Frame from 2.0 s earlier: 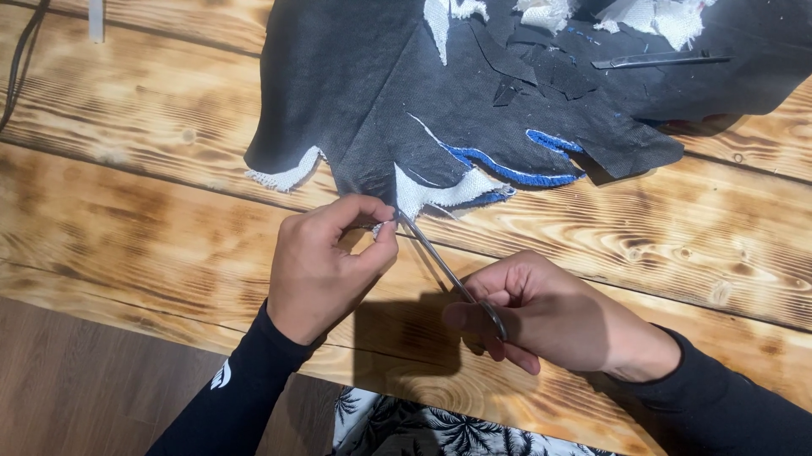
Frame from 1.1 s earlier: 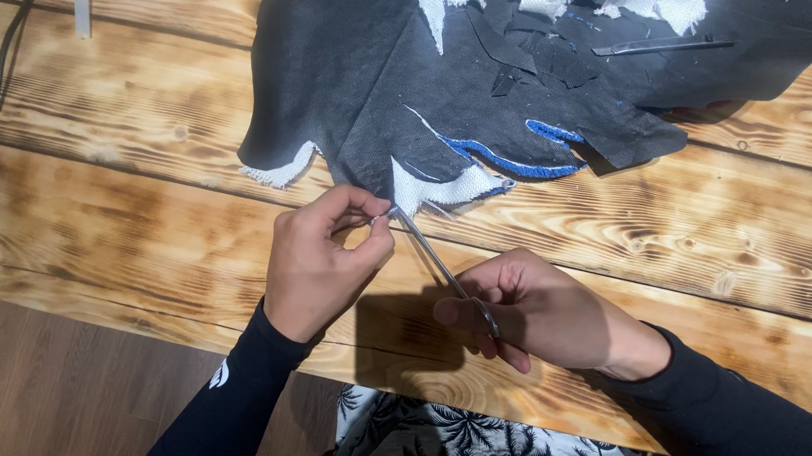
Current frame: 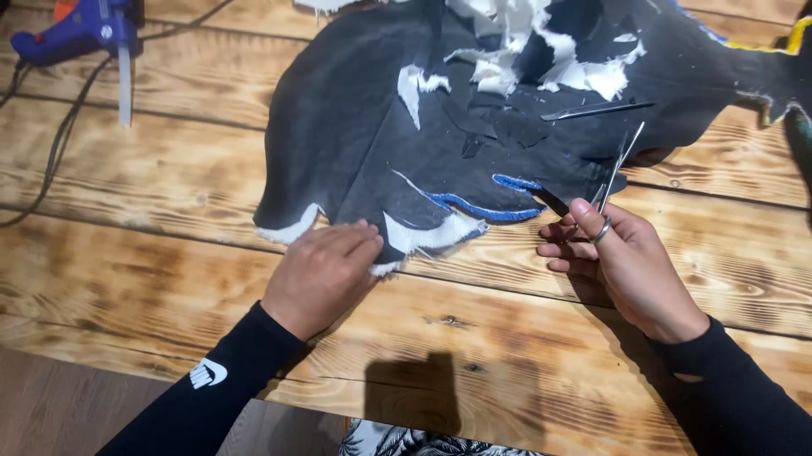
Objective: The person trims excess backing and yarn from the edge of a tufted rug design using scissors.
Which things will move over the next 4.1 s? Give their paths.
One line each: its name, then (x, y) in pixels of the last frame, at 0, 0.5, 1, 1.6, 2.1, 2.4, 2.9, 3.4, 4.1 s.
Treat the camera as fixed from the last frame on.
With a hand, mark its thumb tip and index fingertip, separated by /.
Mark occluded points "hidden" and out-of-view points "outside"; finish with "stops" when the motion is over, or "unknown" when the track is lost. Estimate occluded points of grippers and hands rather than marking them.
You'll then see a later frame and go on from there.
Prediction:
metal scissors: (606, 196) (622, 202) (618, 295) (588, 342) (556, 241) (592, 239) (586, 215) (598, 263) (568, 315)
black-backed tufted rug: (444, 127) (491, 140) (496, 141) (503, 141) (506, 133) (508, 135) (502, 132) stops
left hand: (371, 266)/(377, 241) (460, 304)/(462, 297) (504, 288)/(525, 252) (487, 289)/(495, 252) (492, 289)/(493, 240) (494, 270)/(498, 234) (500, 253)/(486, 236) (486, 268)/(498, 244) (484, 262)/(468, 246)
right hand: (581, 202)/(559, 227) (592, 226)/(584, 244) (613, 349)/(625, 353) (595, 396)/(634, 394) (517, 282)/(524, 276) (526, 267)/(540, 254) (544, 270)/(555, 272) (613, 332)/(617, 320) (602, 373)/(626, 361)

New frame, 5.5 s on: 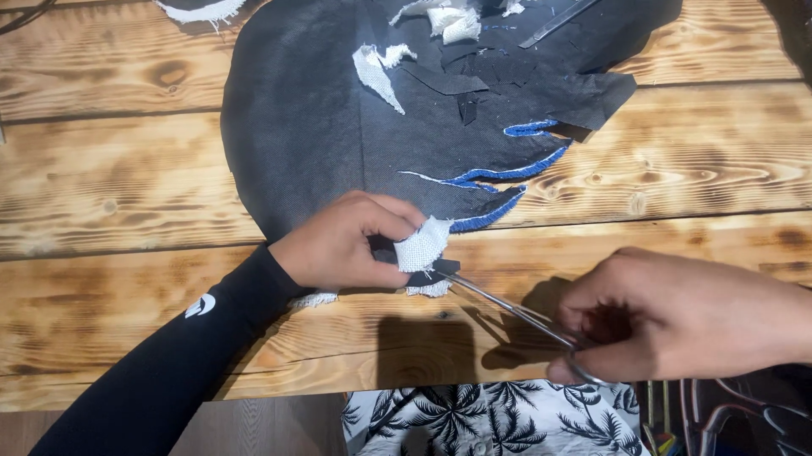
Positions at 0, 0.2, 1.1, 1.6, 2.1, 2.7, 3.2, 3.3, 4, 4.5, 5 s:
metal scissors: (520, 315) (541, 309) (539, 319) (540, 319) (524, 330) (530, 339) (522, 320) (519, 314) (519, 324) (510, 317) (494, 318)
left hand: (406, 280)/(424, 256) (407, 282)/(428, 258) (417, 291)/(440, 273) (409, 287)/(436, 272) (405, 290)/(432, 274) (418, 294)/(441, 281) (413, 287)/(435, 265) (404, 288)/(432, 271) (390, 281)/(425, 266) (416, 287)/(428, 263) (416, 288)/(428, 267)
right hand: (570, 375)/(621, 362) (572, 326)/(600, 370) (572, 384)/(640, 368) (578, 388)/(637, 373) (555, 388)/(620, 355) (572, 407)/(618, 374) (563, 380)/(549, 335) (559, 373)/(545, 319) (566, 386)/(543, 350) (550, 381)/(570, 360) (543, 366)/(547, 367)

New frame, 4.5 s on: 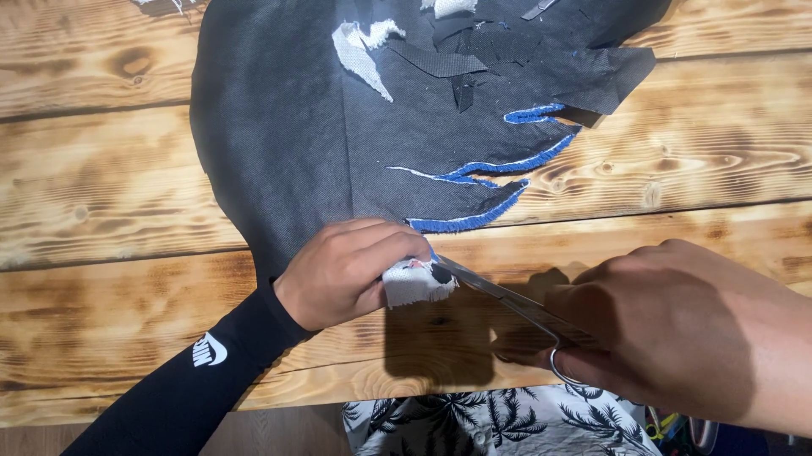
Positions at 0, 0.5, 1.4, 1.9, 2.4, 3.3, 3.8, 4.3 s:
metal scissors: (514, 305) (496, 303) (501, 314) (502, 312) (492, 300) (485, 297) (515, 273) (507, 289)
black-backed tufted rug: (421, 90) (420, 84) (421, 80) (424, 85) (422, 80) (419, 76) (435, 70) (439, 71)
left hand: (413, 278)/(424, 254) (413, 280)/(424, 258) (415, 281)/(418, 252) (412, 284)/(411, 248) (409, 276)/(414, 245) (402, 271)/(413, 246) (431, 234)/(418, 228) (435, 232)/(427, 228)
right hand: (558, 372)/(578, 347) (548, 351)/(552, 350) (534, 353)/(537, 351) (540, 381)/(574, 382) (529, 375)/(528, 357) (506, 351)/(495, 332) (555, 285)/(522, 327) (553, 288)/(523, 336)

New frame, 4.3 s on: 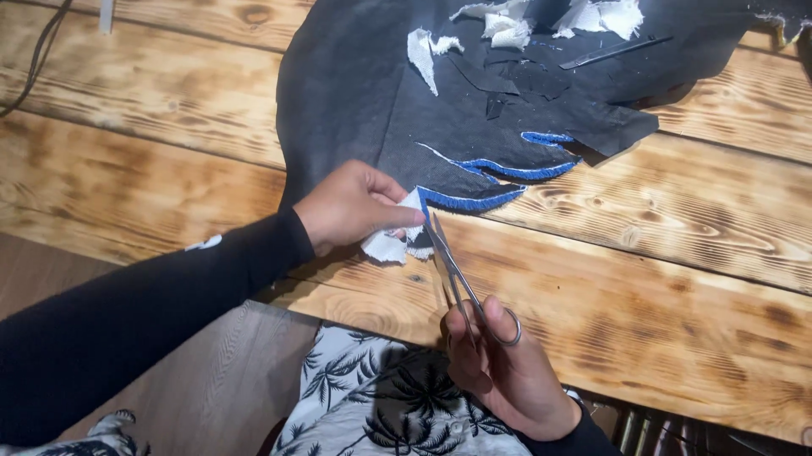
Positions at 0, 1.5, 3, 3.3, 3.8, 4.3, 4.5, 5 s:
metal scissors: (459, 285) (441, 296) stops
left hand: (419, 218)/(417, 218) (412, 223)/(407, 233) (412, 219)/(410, 230) (412, 219)/(406, 231) (410, 218)/(402, 233) stops
right hand: (498, 297)/(459, 333) (468, 316)/(435, 346) (449, 313)/(424, 340) (442, 315)/(430, 345) (450, 317)/(428, 344) (452, 314)/(437, 348) (449, 311)/(444, 352) (447, 320)/(445, 357)

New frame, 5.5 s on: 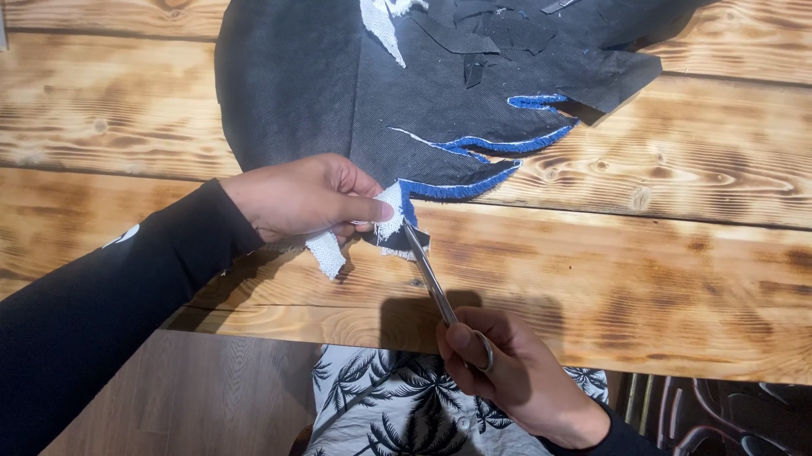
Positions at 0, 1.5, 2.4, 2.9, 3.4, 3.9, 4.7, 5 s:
metal scissors: (440, 298) (444, 292) (443, 287) (450, 284) (443, 288) (442, 284) stops
right hand: (455, 323)/(455, 362) (462, 310)/(454, 356) (461, 307)/(454, 349) (468, 302)/(456, 344) (459, 305)/(450, 348) (460, 305)/(450, 344) (457, 296)/(444, 338) (457, 294)/(446, 336)

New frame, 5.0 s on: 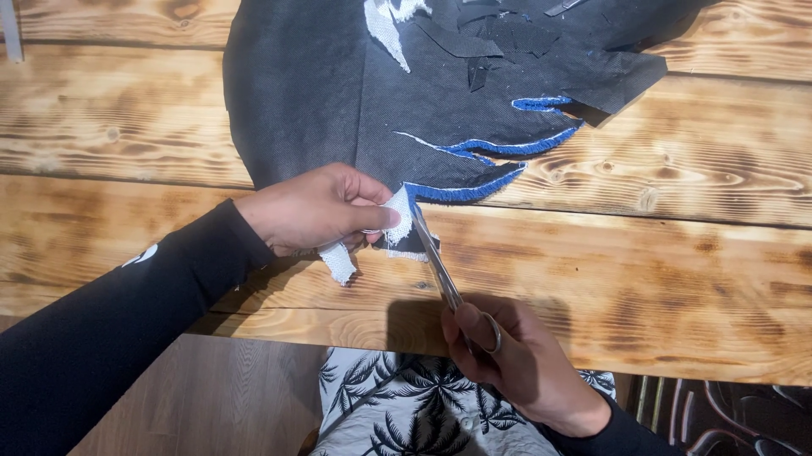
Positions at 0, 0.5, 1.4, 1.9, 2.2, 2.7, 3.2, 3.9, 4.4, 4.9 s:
metal scissors: (448, 286) (452, 299) (453, 296) (456, 298) (454, 301) (443, 300) (441, 303) (438, 301) (441, 300) (434, 303)
right hand: (464, 301)/(453, 342) (472, 319)/(467, 364) (480, 311)/(466, 360) (483, 316)/(479, 361) (473, 320)/(476, 360) (459, 319)/(442, 350) (449, 327)/(448, 359) (452, 330)/(448, 365) (458, 324)/(442, 357) (446, 322)/(429, 356)

